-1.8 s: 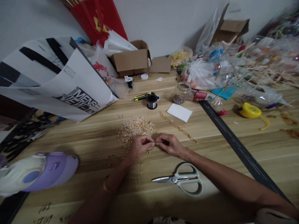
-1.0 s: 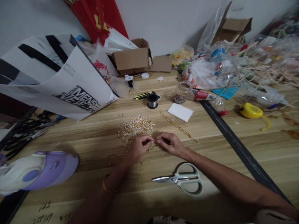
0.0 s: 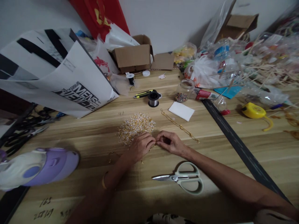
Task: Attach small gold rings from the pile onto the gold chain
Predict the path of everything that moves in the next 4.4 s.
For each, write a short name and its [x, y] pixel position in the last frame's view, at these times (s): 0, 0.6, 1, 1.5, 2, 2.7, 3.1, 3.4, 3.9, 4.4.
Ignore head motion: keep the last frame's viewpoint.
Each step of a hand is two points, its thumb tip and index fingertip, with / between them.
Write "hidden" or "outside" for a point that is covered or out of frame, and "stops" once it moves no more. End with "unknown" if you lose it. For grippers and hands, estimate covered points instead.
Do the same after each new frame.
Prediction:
thin gold chain with beads: [151, 148] [151, 148] [151, 148] [152, 147] [135, 154] stops
left hand: [155, 142]/[155, 145] [154, 141]/[155, 144] [154, 141]/[156, 144] [154, 142]/[154, 145] [118, 131]/[120, 133] [122, 131]/[124, 133] [126, 130]/[127, 132] stops

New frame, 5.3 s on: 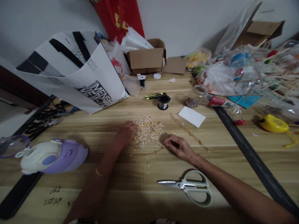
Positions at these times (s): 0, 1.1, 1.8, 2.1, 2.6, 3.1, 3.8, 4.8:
thin gold chain with beads: [143, 154] [148, 153] [157, 151] stops
left hand: [136, 128]/[136, 132] [156, 138]/[155, 138] [167, 145]/[164, 144] [167, 145]/[164, 145] [165, 145]/[165, 146] stops

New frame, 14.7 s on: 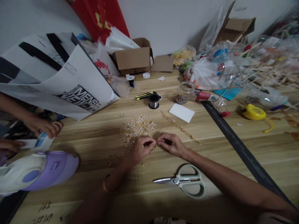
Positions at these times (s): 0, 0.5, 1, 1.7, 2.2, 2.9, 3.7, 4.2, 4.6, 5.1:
thin gold chain with beads: [151, 151] [149, 154] [147, 156] [146, 154] [146, 152] [147, 152] [147, 152] [148, 151] [148, 151] [140, 154]
left hand: [155, 143]/[156, 147] [152, 144]/[156, 147] [146, 148]/[149, 151] [148, 146]/[147, 152] [147, 146]/[148, 150] [148, 147]/[148, 149] [147, 148]/[148, 150] [146, 147]/[148, 149] [145, 147]/[147, 149] [134, 136]/[135, 137]
right hand: [158, 144]/[158, 145] [157, 144]/[157, 146] [150, 148]/[152, 148] [148, 147]/[150, 148] [149, 147]/[150, 147] [149, 147]/[149, 148] [149, 148]/[149, 149] [149, 147]/[150, 148] [150, 146]/[151, 148] [153, 137]/[155, 139]

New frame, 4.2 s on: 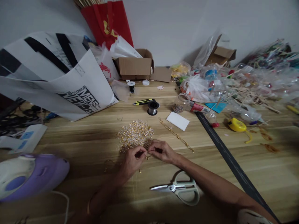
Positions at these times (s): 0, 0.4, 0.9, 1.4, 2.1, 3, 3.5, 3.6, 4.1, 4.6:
thin gold chain with beads: [148, 157] [147, 156] [140, 160] [138, 160] stops
left hand: [146, 153]/[147, 155] [145, 152]/[146, 154] [134, 141]/[134, 142] [131, 149]/[131, 151] [131, 144]/[131, 147] [125, 153]/[124, 157] [131, 151]/[129, 155] [132, 149]/[130, 153] [128, 149]/[128, 151] [131, 150]/[129, 155]
right hand: [149, 153]/[149, 154] [150, 151]/[150, 153] [153, 143]/[154, 145] stops

